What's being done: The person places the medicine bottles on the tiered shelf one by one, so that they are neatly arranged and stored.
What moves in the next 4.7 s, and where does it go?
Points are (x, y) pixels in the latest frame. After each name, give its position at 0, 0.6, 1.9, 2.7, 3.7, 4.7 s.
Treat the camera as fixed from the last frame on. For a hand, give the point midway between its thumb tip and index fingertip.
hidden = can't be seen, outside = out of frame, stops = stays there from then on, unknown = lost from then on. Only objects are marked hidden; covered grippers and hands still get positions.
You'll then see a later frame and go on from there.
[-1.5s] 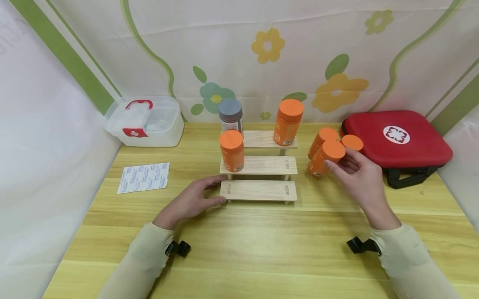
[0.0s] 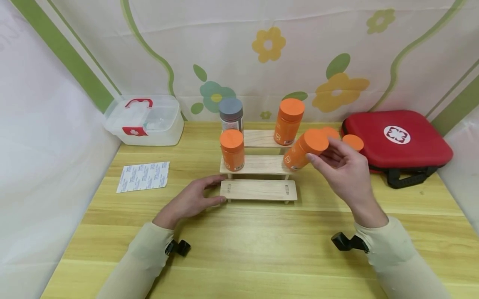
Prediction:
orange medicine bottle: (305, 150) (293, 151) (289, 150) stops
right hand: (314, 148) (301, 148) (310, 153) (343, 158) (366, 150) (351, 145)

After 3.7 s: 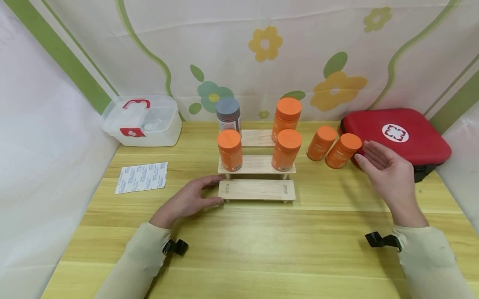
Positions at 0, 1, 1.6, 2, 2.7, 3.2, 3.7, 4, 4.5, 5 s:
orange medicine bottle: (343, 151) (342, 150) (342, 153) (343, 157) (339, 166) (328, 173) (310, 177) (294, 179) (273, 182) (254, 180)
right hand: (364, 149) (349, 144) (349, 147) (351, 151) (349, 162) (338, 171) (319, 175) (302, 177) (280, 180) (260, 178)

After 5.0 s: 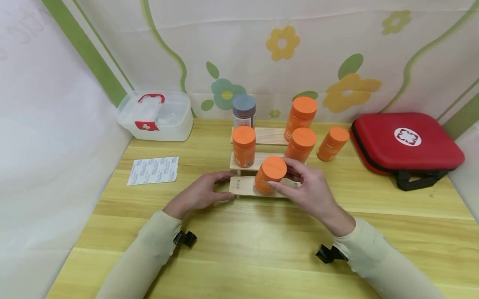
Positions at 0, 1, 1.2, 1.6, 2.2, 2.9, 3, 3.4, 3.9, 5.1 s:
orange medicine bottle: (269, 176) (248, 176) (246, 175) stops
right hand: (273, 175) (248, 173) (246, 174) (246, 176) (245, 175) (259, 176) (263, 177) (282, 178) (311, 179) (345, 151)

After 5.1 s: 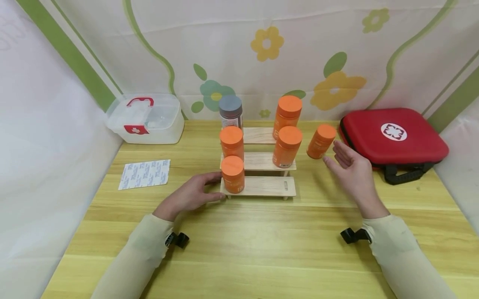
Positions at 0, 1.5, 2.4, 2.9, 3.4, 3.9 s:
orange medicine bottle: (321, 142) (321, 141) (326, 147) (322, 159) (309, 169) (297, 173)
right hand: (332, 148) (329, 135) (334, 143) (331, 159) (317, 168) (304, 173)

